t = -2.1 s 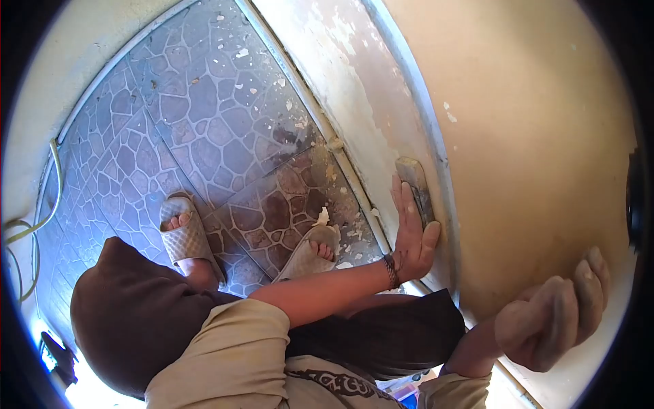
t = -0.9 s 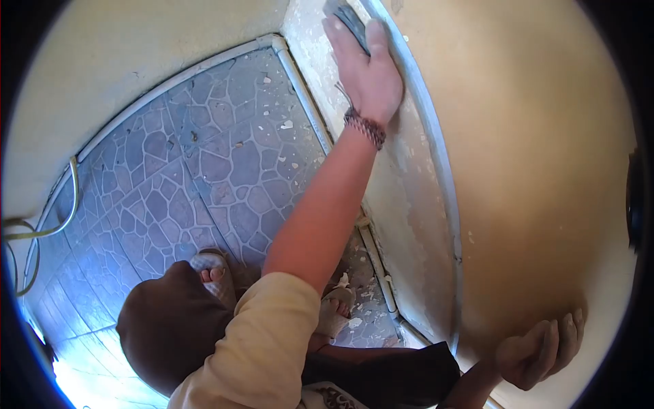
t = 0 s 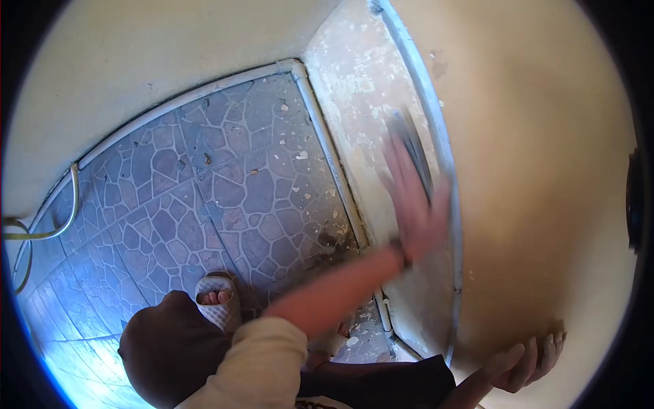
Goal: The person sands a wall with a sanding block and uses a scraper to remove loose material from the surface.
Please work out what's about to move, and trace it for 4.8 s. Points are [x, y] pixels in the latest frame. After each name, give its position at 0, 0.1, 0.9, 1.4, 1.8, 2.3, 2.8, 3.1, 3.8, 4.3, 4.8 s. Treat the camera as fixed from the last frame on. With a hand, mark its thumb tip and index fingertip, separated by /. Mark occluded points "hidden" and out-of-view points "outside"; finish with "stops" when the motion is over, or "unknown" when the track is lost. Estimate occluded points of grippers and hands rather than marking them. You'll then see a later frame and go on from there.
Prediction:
wooden sanding block with dark sandpaper: [413, 153] [358, 35] [414, 215] [428, 243] [420, 293] [439, 311] [429, 314] [396, 150] [441, 237] [427, 187] [430, 208]
left hand: [449, 175]/[395, 136] [380, 33]/[344, 22] [436, 242]/[399, 204] [448, 271]/[415, 232] [431, 295]/[406, 268] [453, 333]/[434, 294] [433, 326]/[417, 301] [414, 159]/[400, 132] [453, 266]/[431, 234] [440, 215]/[411, 182] [445, 235]/[416, 204]
right hand: [527, 348]/[539, 334] [524, 351]/[535, 338] [514, 342]/[530, 325] [509, 353]/[522, 337] [490, 358]/[496, 347] [485, 357]/[490, 344] [510, 382]/[523, 367] [494, 389]/[502, 378] [517, 398]/[533, 386] [570, 349]/[583, 344] [572, 341]/[583, 341]

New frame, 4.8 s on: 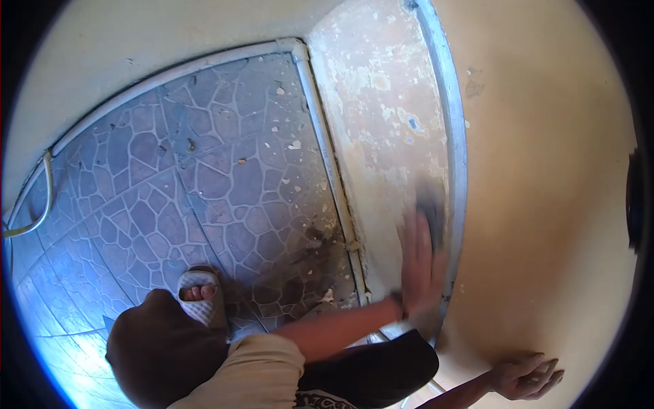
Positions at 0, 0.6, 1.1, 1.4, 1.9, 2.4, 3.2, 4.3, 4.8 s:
wooden sanding block with dark sandpaper: [431, 220] [422, 249] [384, 190] [394, 204] [507, 260] [514, 241] [385, 286] [383, 316] [412, 313]
left hand: [442, 248]/[418, 215] [431, 274]/[408, 246] [395, 204]/[372, 180] [406, 212]/[386, 173] [527, 273]/[522, 214] [546, 197]/[549, 133] [378, 269]/[390, 247] [441, 333]/[442, 331] [485, 342]/[500, 345]
right hand: [547, 358]/[557, 360] [545, 353]/[559, 357] [407, 360]/[415, 357] [417, 255]/[407, 242] [453, 323]/[478, 276] [513, 283]/[521, 242] [401, 296]/[399, 287] [388, 328]/[377, 314] [420, 315]/[403, 316]

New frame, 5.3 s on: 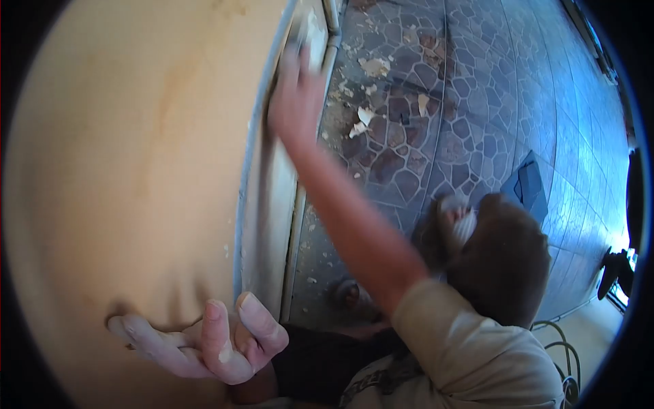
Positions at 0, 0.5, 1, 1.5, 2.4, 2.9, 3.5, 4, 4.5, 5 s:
wooden sanding block with dark sandpaper: [292, 56] [256, 168] [304, 27] [284, 119] [286, 106] [317, 39] [318, 75] [301, 88] [329, 41] [283, 123]
left hand: [234, 309]/[201, 301] [196, 323]/[142, 327] [188, 291]/[136, 314] [203, 274]/[138, 296] [215, 246]/[155, 269] [213, 254]/[154, 275] [222, 251]/[160, 270] unknown
right hand: [283, 66]/[300, 58] [256, 183]/[279, 145] [287, 101]/[308, 84] [277, 126]/[296, 104] [280, 120]/[297, 95] [301, 76]/[316, 66] [305, 82]/[313, 85] [307, 67]/[317, 63] [310, 76]/[316, 79] [280, 116]/[288, 107]

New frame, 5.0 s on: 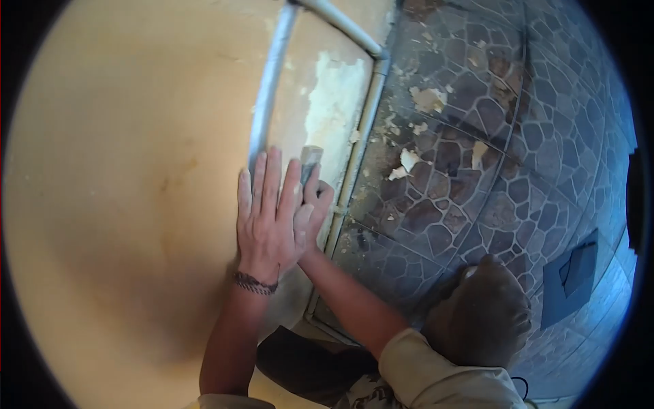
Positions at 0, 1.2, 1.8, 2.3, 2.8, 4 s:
wooden sanding block with dark sandpaper: [308, 176] [344, 122] [359, 75] [342, 110] [320, 111] [293, 128]
left hand: [306, 205]/[290, 160] [334, 193]/[315, 150] [330, 204]/[312, 158] [336, 202]/[318, 156] [341, 199]/[309, 136] [337, 214]/[294, 134]
right hand: [302, 173]/[317, 156] [335, 118]/[356, 106] [328, 114]/[350, 104] [340, 109]/[350, 105] [316, 108]/[331, 106] [284, 118]/[310, 85]

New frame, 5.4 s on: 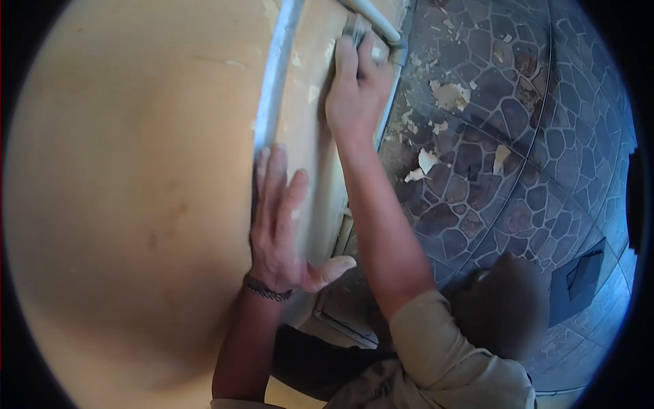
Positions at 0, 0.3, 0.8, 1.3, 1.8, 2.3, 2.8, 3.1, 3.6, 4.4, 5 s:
wooden sanding block with dark sandpaper: [353, 43] [353, 74] [299, 155] [370, 62] [354, 79] [324, 98] [362, 74] [339, 120] [313, 162] [294, 213] [343, 211]
left hand: [358, 260]/[296, 167] [347, 261]/[281, 167] [349, 266]/[285, 168] [356, 262]/[296, 175] [358, 262]/[302, 168] [358, 260]/[299, 170] [348, 258]/[283, 169] [342, 265]/[276, 168] [330, 265]/[274, 174] [290, 320]/[286, 304] [291, 327]/[282, 316]
right hand: [319, 117]/[348, 88] [330, 84]/[350, 72] [297, 150]/[326, 114] [361, 61]/[356, 77] [354, 74]/[356, 88] [316, 103]/[344, 83] [341, 88]/[352, 83] [333, 118]/[339, 117] [310, 154]/[316, 154] [282, 218]/[308, 191] [346, 196]/[337, 187]

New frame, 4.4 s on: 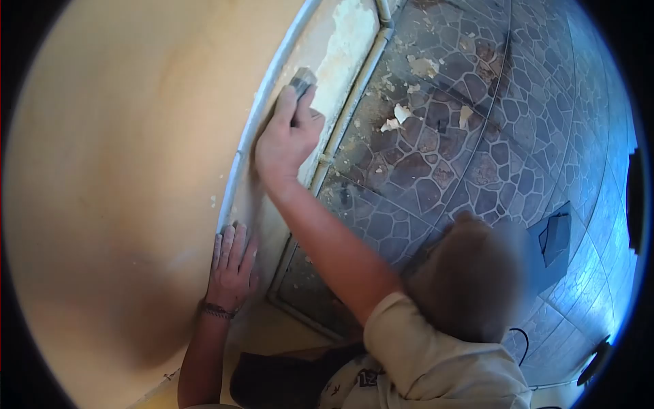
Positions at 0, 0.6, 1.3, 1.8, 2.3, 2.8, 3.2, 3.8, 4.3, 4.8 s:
wooden sanding block with dark sandpaper: [295, 97] [327, 137] [349, 129] [332, 106] [331, 112] [311, 88] [339, 45] [343, 22] [309, 49] [425, 62]
left hand: [252, 268]/[253, 236] [253, 276]/[247, 250] [305, 132]/[315, 88] [262, 229]/[257, 194] [276, 228]/[270, 186] [279, 240]/[261, 195] [283, 245]/[252, 197] [282, 247]/[249, 198] [287, 247]/[258, 202] [288, 238]/[263, 196]
right hand: [289, 89]/[310, 85] [336, 112]/[324, 113] [371, 110]/[348, 109] [314, 103]/[320, 101] [337, 86]/[332, 90] [309, 70]/[330, 65] [339, 33]/[331, 48] [337, 19]/[332, 30] [326, 18]/[333, 14] [421, 38]/[412, 39]

